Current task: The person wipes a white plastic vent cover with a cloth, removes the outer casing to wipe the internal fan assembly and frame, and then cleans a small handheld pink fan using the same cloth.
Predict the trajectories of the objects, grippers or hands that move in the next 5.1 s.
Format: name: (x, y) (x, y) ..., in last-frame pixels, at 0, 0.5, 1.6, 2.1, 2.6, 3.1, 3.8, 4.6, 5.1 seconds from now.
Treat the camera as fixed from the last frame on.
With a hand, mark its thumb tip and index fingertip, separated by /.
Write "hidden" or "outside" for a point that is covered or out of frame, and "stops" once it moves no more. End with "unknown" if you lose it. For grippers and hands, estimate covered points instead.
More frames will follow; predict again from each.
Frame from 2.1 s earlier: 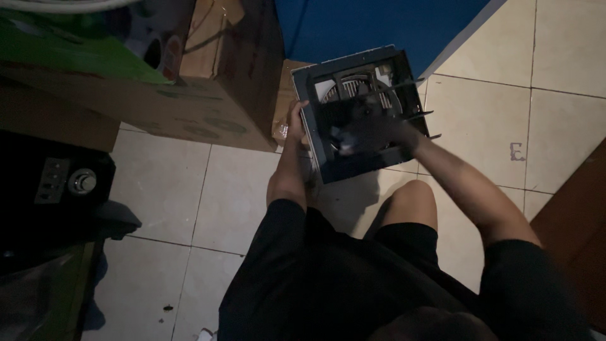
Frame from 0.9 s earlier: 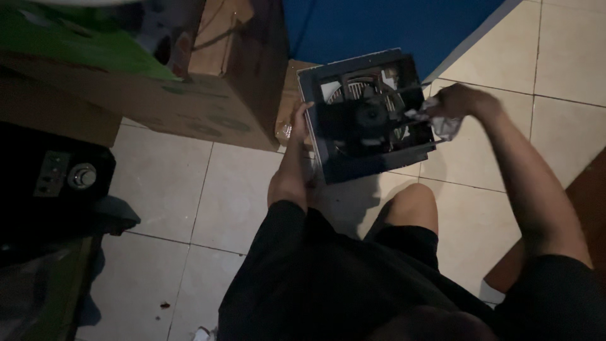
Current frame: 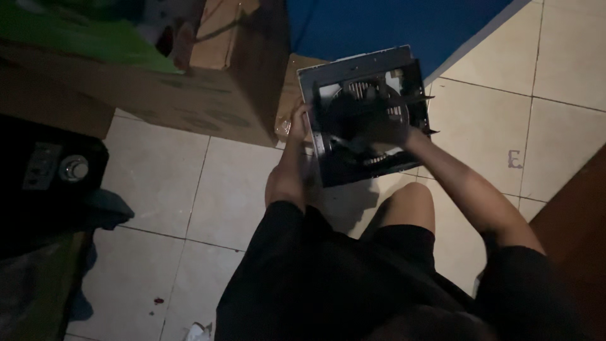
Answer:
square exhaust fan: (365, 114) (372, 109) (366, 107) (370, 102) (363, 109) (367, 106) (367, 110) stops
white wiping cloth: (352, 144) (429, 124) (387, 84) (445, 42) (360, 96) (453, 37) (353, 77) outside (424, 33)
left hand: (309, 102)/(310, 87) (307, 95)/(310, 86) (310, 89)/(309, 83) (309, 92)/(311, 85) (306, 92)/(308, 89) (307, 91)/(308, 86) (309, 92)/(306, 96) (312, 86)/(308, 92) (322, 106)/(314, 85)
right hand: (362, 145)/(352, 144) (453, 139)/(442, 119) (404, 90)/(405, 87) (448, 54)/(446, 41) (378, 108)/(361, 109) (453, 58)/(441, 55) (373, 75)/(361, 70) (400, 12)/outside (418, 28)/(430, 22)

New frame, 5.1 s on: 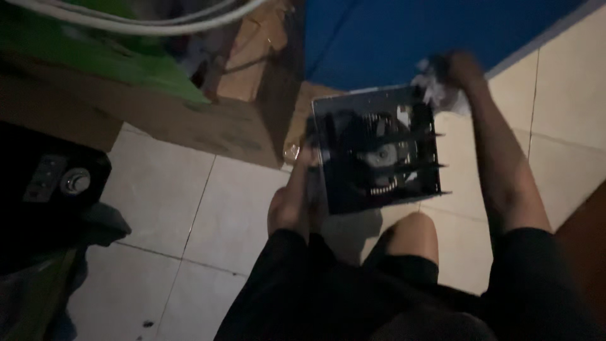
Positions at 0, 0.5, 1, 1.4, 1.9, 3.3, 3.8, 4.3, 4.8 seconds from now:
square exhaust fan: (377, 150) (374, 153) (367, 156) (369, 156) (367, 156) (408, 144) (408, 135) (391, 127) (376, 114)
white wiping cloth: (436, 85) (434, 143) (433, 104) (453, 130) hidden hidden hidden hidden (418, 152)
left hand: (336, 141)/(331, 120) (321, 134)/(322, 129) (318, 137)/(321, 127) (319, 136)/(320, 127) (316, 134)/(317, 124) (416, 114)/(390, 79) (440, 130)/(480, 60) (392, 112)/(435, 47) (385, 97)/(416, 45)
right hand: (430, 81)/(441, 77) (435, 156)/(425, 145) (450, 114)/(449, 108) (490, 121)/(495, 122) (426, 169)/(418, 163) (387, 217)/(387, 212) (396, 182)/(416, 170) (384, 130)/(388, 126) (427, 150)/(431, 143)

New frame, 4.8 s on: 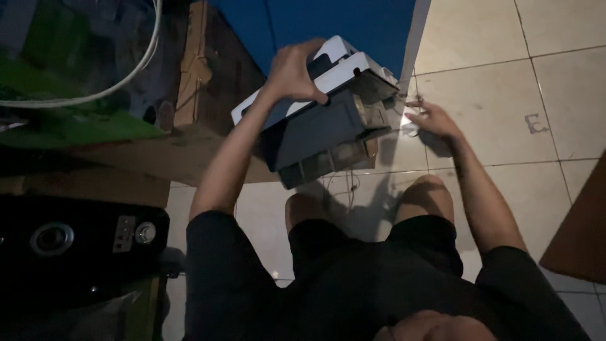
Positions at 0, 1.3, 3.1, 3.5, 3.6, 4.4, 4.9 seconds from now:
square exhaust fan: (320, 114) (309, 100) (312, 122) (311, 127) (296, 135) stops
white wiping cloth: (411, 119) (390, 137) (390, 137) (390, 137) (390, 137) (432, 133) (449, 148)
fan power cord: (351, 185) (351, 185) (351, 185) (351, 185) (351, 185) (375, 184) (375, 208)
left hand: (320, 97)/(322, 44) (333, 88)/(339, 49) (312, 99)/(298, 77) (300, 105)/(292, 91) (300, 113)/(290, 97) (397, 202)/(396, 192) (407, 69)/(424, 74)
right hand: (411, 116)/(414, 107) (349, 146)/(347, 131) (362, 168)/(370, 156) (353, 181)/(362, 167) (334, 206)/(338, 191) (429, 119)/(416, 118) (425, 172)/(409, 135)

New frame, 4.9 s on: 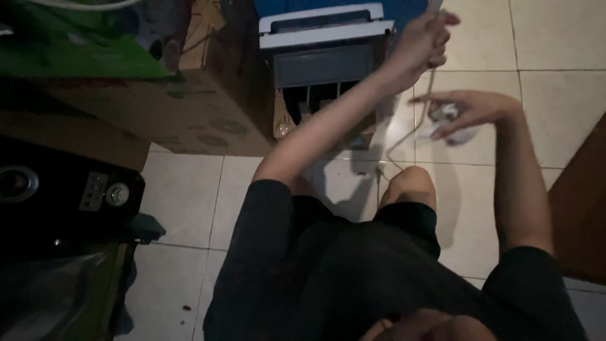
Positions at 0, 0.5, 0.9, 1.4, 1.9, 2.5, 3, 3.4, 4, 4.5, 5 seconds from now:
white wiping cloth: (452, 123) (469, 85) (461, 41) (397, 94) (394, 101) (504, 14) (457, 41) (431, 56) (404, 71) (406, 76) (406, 69)
fan power cord: (424, 104) (409, 133) (400, 97) (378, 93) (389, 104) (420, 66) (426, 18) outside outside (347, 14) (339, 32)
left hand: (439, 18)/(454, 27) outside (464, 6)/(453, 33) outside outside/(492, 1) outside (441, 35)/outside (435, 9)/(439, 12) outside (308, 8)/(313, 11) (287, 25)/(280, 34)
right hand: (436, 130)/(424, 94) (478, 49)/(471, 37) (454, 38)/(470, 13) (398, 78)/(397, 69) (383, 73)/(386, 66) (491, 18)/outside unknown

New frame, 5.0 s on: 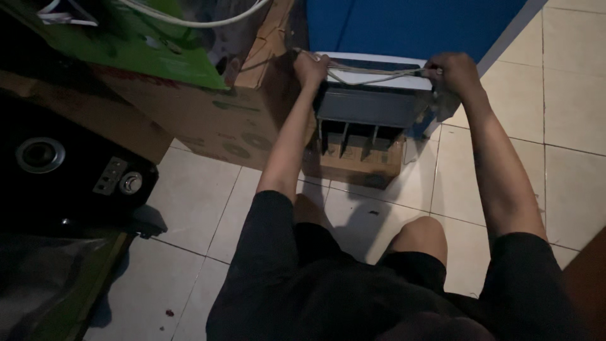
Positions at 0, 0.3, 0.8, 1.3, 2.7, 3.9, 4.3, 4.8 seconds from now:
white wiping cloth: (431, 118) (427, 123) (426, 130) (425, 127) (420, 158) (424, 150) (406, 171) (425, 165)
fan power cord: (374, 73) (374, 71) (369, 69) (372, 64) (433, 49) stops
small E-shaped piece: (538, 207) (538, 207) (538, 207) (538, 207) (538, 207) (466, 207) hidden hidden
left hand: (326, 56)/(317, 62) (325, 54)/(311, 58) (308, 59)/(310, 58) (311, 65)/(310, 67) (420, 172)/(423, 161) (415, 163)/(412, 157) (410, 164)/(411, 155) (423, 151)/(438, 139)
right hand: (423, 74)/(427, 68) (421, 75)/(427, 70) (420, 74)/(430, 70) (425, 70)/(431, 67) (507, 168)/(521, 165) (490, 180)/(484, 187) (412, 154)/(414, 142) (427, 137)/(425, 124)

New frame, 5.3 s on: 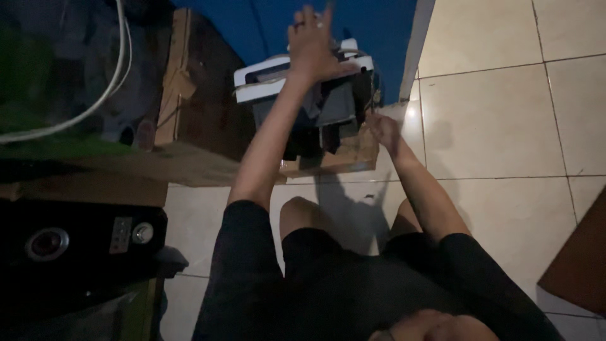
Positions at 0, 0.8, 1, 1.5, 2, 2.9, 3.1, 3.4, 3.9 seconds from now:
square exhaust fan: (305, 95) (303, 101) (300, 102) (301, 105) (303, 105) (314, 102) (317, 100) (313, 99) (304, 102)
white wiping cloth: (317, 99) (308, 112) (305, 112) (306, 116) (309, 116) (323, 116) (325, 112) (320, 109) (311, 112)
left hand: (350, 66)/(327, 4) (337, 88)/(331, 46) (336, 87)/(330, 44) (335, 91)/(331, 49) (339, 92)/(333, 51) (352, 89)/(345, 49) (352, 88)/(346, 49) (348, 86)/(341, 48) (339, 88)/(331, 49)
right hand: (370, 108)/(363, 109) (372, 145)/(379, 138) (366, 131)/(367, 123) (368, 112)/(369, 98) (367, 106)/(362, 102) (346, 151)/(347, 148) (344, 149)/(345, 144) (347, 155)/(353, 154) (355, 146)/(362, 145)

